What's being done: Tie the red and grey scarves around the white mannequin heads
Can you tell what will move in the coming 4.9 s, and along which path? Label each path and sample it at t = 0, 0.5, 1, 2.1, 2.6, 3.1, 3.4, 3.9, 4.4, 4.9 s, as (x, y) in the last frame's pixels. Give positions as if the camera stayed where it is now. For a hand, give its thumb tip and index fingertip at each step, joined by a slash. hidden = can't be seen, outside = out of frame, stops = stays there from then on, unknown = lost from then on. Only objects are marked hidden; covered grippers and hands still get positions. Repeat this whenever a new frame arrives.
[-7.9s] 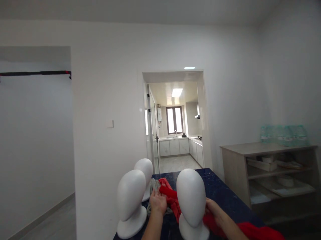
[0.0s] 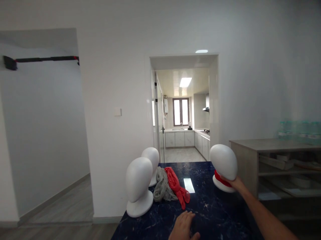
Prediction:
dark red scarf: hidden (221, 185) (226, 187) (223, 177) stops
white mannequin head: hidden (223, 172) (223, 170) (218, 164) stops
white mannequin head: (139, 186) (139, 186) (139, 186) (139, 186) (139, 186) (138, 186) (139, 186) (157, 191) (193, 200) (187, 197)
left hand: outside/(195, 216) outside/(196, 220) outside/(196, 222) (198, 237)/(196, 223) (172, 234)/(173, 229) (142, 202)/(136, 193) (142, 198)/(135, 192) (162, 210)/(154, 197) (198, 225)/(188, 205) (191, 219)/(182, 201)

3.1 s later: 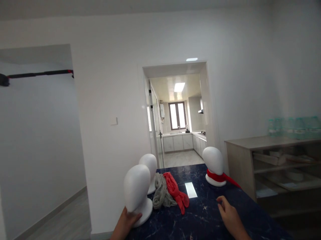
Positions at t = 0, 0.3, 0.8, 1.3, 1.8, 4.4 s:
white mannequin head: (137, 194) (138, 194) (156, 197) (192, 203) (186, 201) (188, 191)
left hand: (141, 211)/(135, 201) (141, 206)/(134, 201) (162, 216)/(153, 204) (198, 229)/(188, 209) (191, 223)/(181, 206) unknown

